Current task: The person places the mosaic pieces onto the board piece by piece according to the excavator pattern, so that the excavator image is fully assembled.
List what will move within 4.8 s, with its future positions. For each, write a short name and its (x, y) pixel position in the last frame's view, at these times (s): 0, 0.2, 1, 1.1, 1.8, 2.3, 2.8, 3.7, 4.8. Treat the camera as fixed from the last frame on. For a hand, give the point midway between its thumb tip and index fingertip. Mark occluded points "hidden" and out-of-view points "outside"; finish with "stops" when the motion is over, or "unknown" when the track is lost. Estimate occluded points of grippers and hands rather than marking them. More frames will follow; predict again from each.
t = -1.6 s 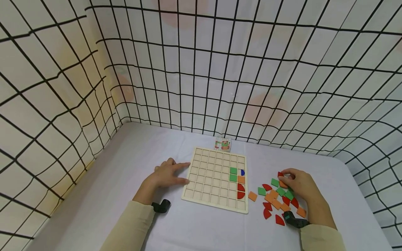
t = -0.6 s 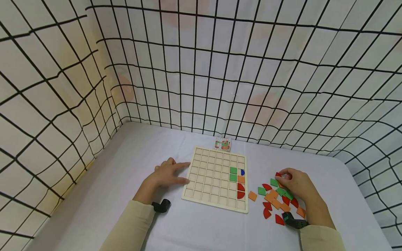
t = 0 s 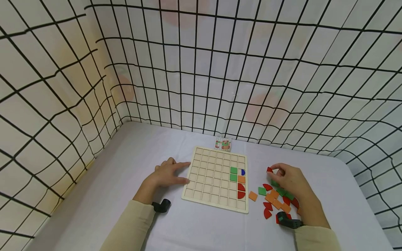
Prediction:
red quarter-circle tile: (269, 169) (264, 169) (248, 168) (246, 168) (235, 164) stops
right hand: (271, 172) (266, 172) (249, 170) (247, 170) (237, 166) (235, 163) (238, 163) (252, 185) (257, 197)

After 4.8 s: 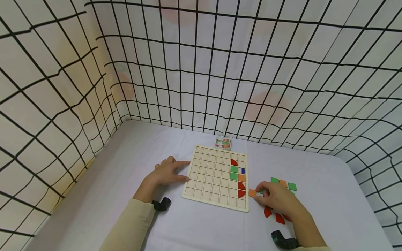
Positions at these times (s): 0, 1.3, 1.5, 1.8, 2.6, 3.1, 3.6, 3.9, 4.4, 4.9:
orange square tile: (252, 193) (234, 184) stops
orange square tile: (283, 183) (283, 183) (283, 183) (283, 183) (283, 183) (283, 183) (283, 183) (282, 182) (280, 180) (268, 177)
right hand: (257, 196) (238, 186) (238, 185) (240, 184) (278, 179) (289, 183) (286, 182) (286, 183) (283, 181) (271, 179)

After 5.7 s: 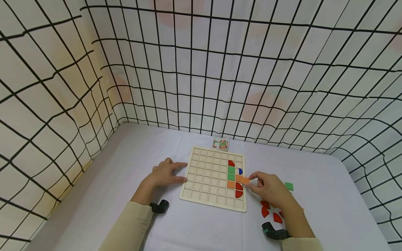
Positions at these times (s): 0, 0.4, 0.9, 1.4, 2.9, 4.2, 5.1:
orange square tile: (245, 181) (236, 188) (232, 193) stops
red quarter-circle tile: (265, 185) (265, 185) (265, 185) (265, 185) (265, 185) (260, 182) (250, 179)
right hand: (250, 183) (240, 190) (236, 194) (234, 194) (265, 183) (263, 183) (253, 179)

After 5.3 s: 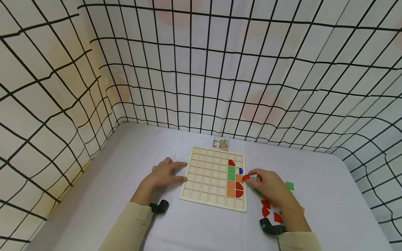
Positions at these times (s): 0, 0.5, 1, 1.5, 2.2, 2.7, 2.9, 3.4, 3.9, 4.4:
red quarter-circle tile: (246, 178) (234, 174) (224, 168) stops
orange square tile: hidden hidden (273, 192) (273, 192) (273, 192) (273, 192) (273, 192) (272, 191) (272, 190) (267, 186)
right hand: (249, 178) (237, 175) (227, 168) (227, 168) (239, 168) (265, 180) (272, 187) (276, 193) (275, 192) (270, 188)

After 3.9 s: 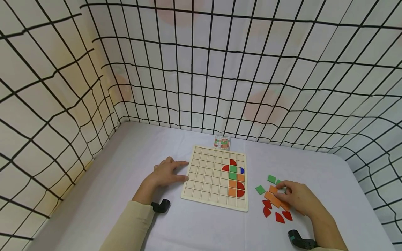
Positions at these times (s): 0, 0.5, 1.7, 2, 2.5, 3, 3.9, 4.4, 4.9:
orange square tile: (273, 190) (269, 186) (240, 171) (234, 169) (227, 162) stops
right hand: (277, 192) (272, 187) (243, 172) (237, 169) (232, 163) (230, 161) (243, 163) (261, 170) (278, 175)

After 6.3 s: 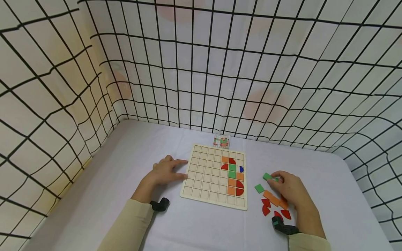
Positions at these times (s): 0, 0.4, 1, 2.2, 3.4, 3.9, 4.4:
green square tile: (267, 177) (258, 174) (244, 174) (224, 173) stops
right hand: (272, 179) (263, 177) (248, 176) (228, 174) (268, 186) (271, 195) (270, 194)

